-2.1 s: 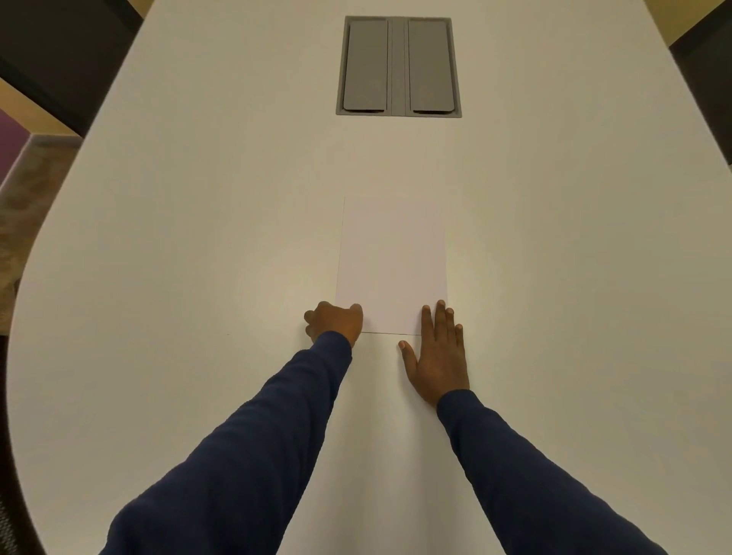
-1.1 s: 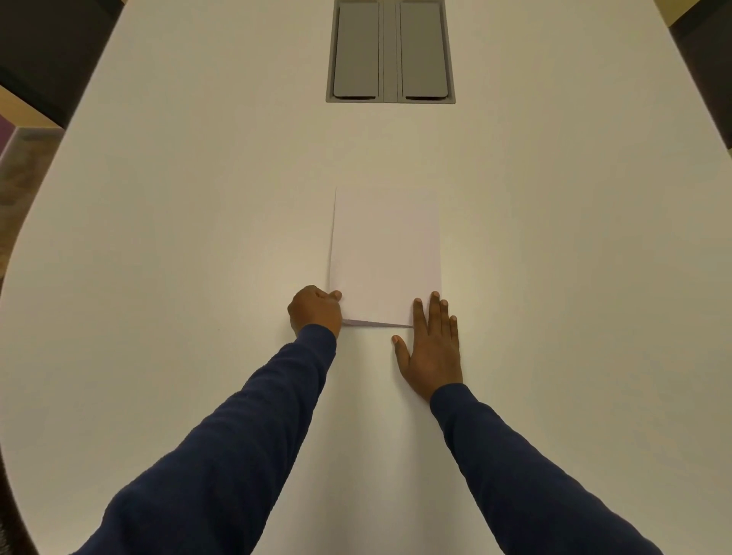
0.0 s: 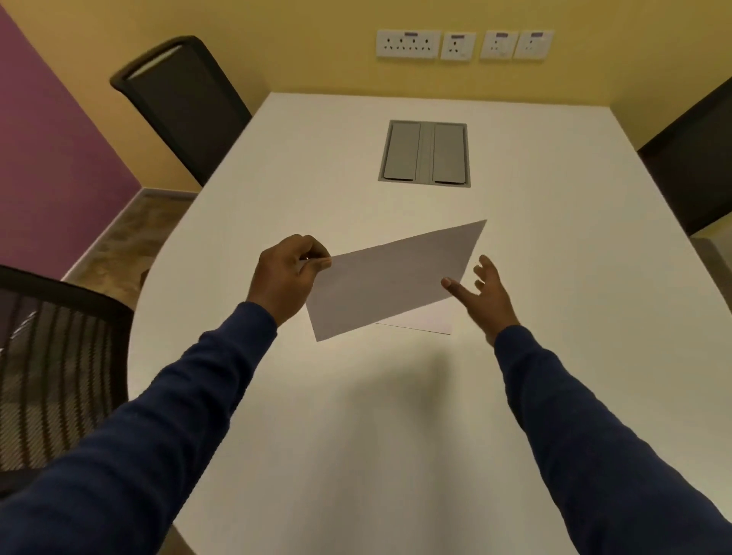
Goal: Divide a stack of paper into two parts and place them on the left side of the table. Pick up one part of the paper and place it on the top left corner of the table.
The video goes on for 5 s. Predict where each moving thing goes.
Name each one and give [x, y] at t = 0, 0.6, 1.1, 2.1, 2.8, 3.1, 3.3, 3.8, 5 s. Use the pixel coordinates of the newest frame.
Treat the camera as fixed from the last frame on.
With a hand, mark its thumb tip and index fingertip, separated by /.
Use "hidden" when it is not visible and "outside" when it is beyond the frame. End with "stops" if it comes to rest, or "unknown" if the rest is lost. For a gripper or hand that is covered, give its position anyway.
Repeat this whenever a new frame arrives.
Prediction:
white paper sheet: [391, 278] [298, 314] [244, 314] [246, 324] stops
white paper sheet: [421, 317] [421, 317] [421, 317] [421, 317] [421, 317] [421, 317] [421, 317] [428, 210] [422, 196]
left hand: [321, 262]/[323, 265] [198, 300]/[205, 305] [180, 349]/[170, 356] [219, 357]/[196, 335] [306, 358]/[280, 329] [383, 345]/[354, 323] [397, 328]/[365, 310] [415, 321]/[381, 299] [366, 287]/[370, 288]
right hand: [445, 280]/[480, 258] [388, 293]/[389, 297] [312, 294]/[312, 296] [299, 304]/[311, 298] [373, 329]/[394, 310] [412, 333]/[436, 312] [420, 330]/[442, 306] [415, 328]/[437, 309] [406, 334]/[442, 304]

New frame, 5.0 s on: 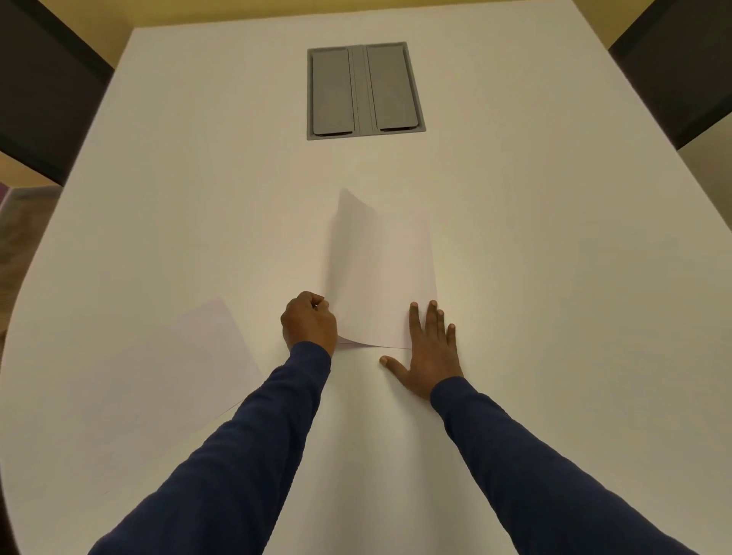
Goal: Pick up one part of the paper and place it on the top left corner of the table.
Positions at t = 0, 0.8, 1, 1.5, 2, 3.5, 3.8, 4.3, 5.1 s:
white paper sheet: [381, 275] [255, 255] [144, 265] hidden hidden hidden outside outside outside
left hand: [318, 305]/[323, 305] [1, 274]/[19, 278] outside unknown
right hand: [382, 353]/[419, 303] [366, 209]/[442, 139] [282, 221]/[313, 236] unknown

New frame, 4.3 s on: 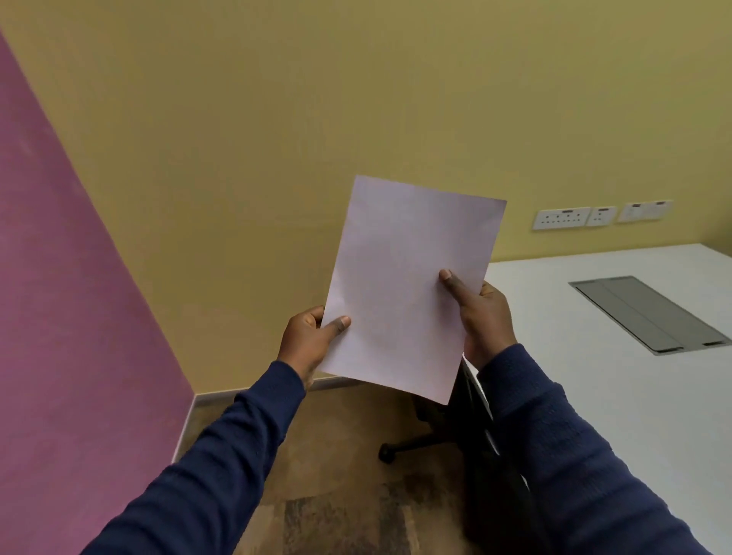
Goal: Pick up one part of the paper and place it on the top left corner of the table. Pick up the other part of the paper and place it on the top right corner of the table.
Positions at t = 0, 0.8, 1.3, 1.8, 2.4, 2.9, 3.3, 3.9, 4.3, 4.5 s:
white paper sheet: [409, 286] [492, 233] [524, 291] [522, 339] [525, 340] [534, 340] stops
left hand: [348, 319]/[350, 316] [451, 236]/[449, 236] [488, 280]/[476, 276] [499, 358]/[489, 331] [501, 361]/[494, 332] [512, 346]/[505, 313] [532, 330]/[525, 292] [522, 338]/[512, 285] [542, 370]/[528, 307] [583, 416]/[561, 341]
right hand: [441, 272]/[440, 272] [522, 253]/[520, 254] [544, 307]/[547, 308] [540, 350]/[541, 352] [533, 364]/[544, 352] [533, 350]/[547, 332] [541, 329]/[562, 308] [532, 343]/[566, 309] [560, 382]/[603, 343] [609, 439]/[660, 391]

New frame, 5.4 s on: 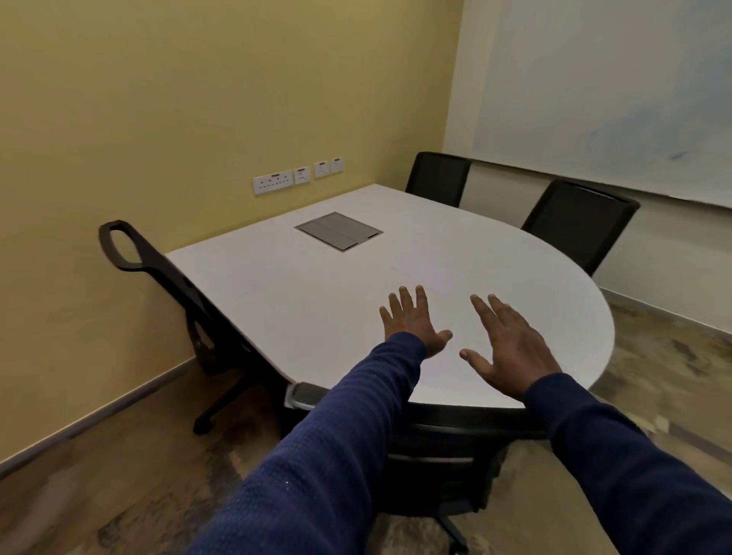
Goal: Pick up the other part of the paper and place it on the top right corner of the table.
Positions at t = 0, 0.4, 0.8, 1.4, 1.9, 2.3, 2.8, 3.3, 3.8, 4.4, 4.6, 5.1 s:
white paper sheet: [426, 275] [426, 275] [426, 275] [426, 275] [426, 275] [426, 275] [426, 275] [426, 275] [422, 280] [423, 281] [426, 275] [450, 246]
left hand: [449, 332]/[416, 286] [537, 325]/[498, 288] [578, 313]/[537, 284] [615, 298]/[572, 281] [552, 290]/[518, 287] [507, 292]/[481, 297] [483, 286]/[461, 295] [460, 278]/[441, 287] [441, 274]/[435, 283] [440, 282]/[437, 284] [442, 274]/[442, 276] [465, 234]/[468, 237]
right hand: [463, 348]/[479, 292] [577, 334]/[592, 287] [631, 313]/[640, 275] [678, 292]/[670, 262] [596, 278]/[583, 257] [533, 280]/[519, 267] [494, 282]/[481, 273] [471, 283]/[460, 276] [470, 283]/[460, 277] [469, 284]/[458, 273] [469, 280]/[457, 268] [485, 249]/[476, 234]

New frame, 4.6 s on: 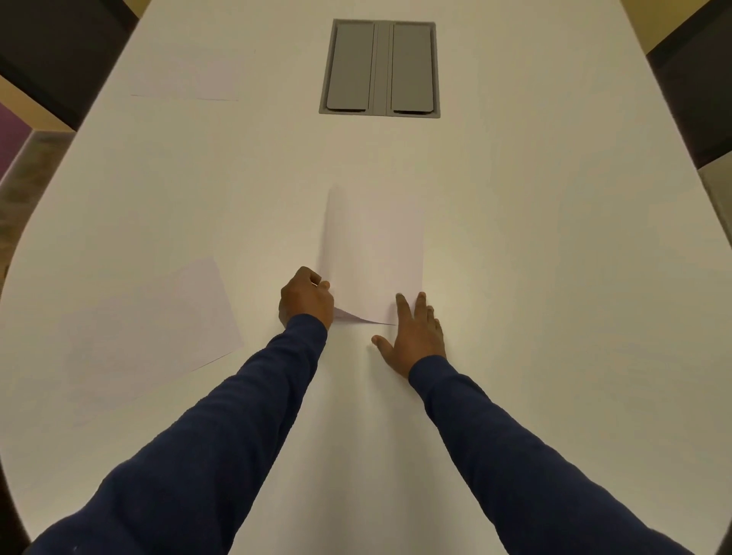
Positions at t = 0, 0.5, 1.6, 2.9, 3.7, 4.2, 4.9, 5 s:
white paper sheet: [373, 254] [388, 255] outside outside outside outside outside outside
left hand: [320, 284]/[318, 286] [317, 264]/[318, 277] unknown
right hand: [376, 335]/[403, 294] [379, 333]/[429, 278] unknown

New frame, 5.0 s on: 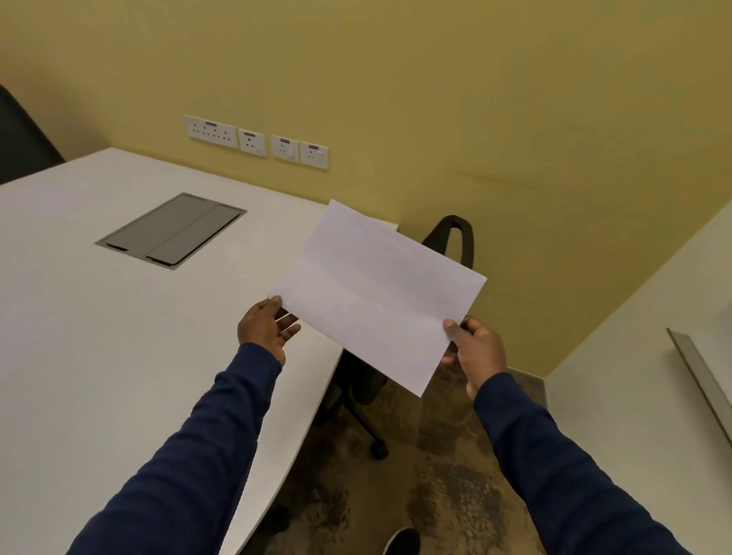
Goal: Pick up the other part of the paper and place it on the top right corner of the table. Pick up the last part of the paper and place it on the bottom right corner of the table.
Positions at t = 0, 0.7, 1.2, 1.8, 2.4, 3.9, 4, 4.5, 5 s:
white paper sheet: [376, 293] [351, 234] [323, 255] [308, 267] stops
left hand: [281, 300]/[280, 299] [290, 248]/[284, 249] [274, 260]/[269, 261] [308, 282]/[284, 272] [307, 280]/[283, 269] [300, 282]/[273, 270] [307, 278]/[281, 266] [368, 271]/[336, 253] [408, 299]/[368, 267]
right hand: [448, 321]/[445, 322] [401, 236]/[400, 237] [360, 258]/[359, 259] [347, 265]/[355, 265] [333, 288]/[334, 273] [330, 287]/[332, 271] [335, 281]/[337, 265] [379, 277]/[383, 253] [430, 310]/[438, 275]

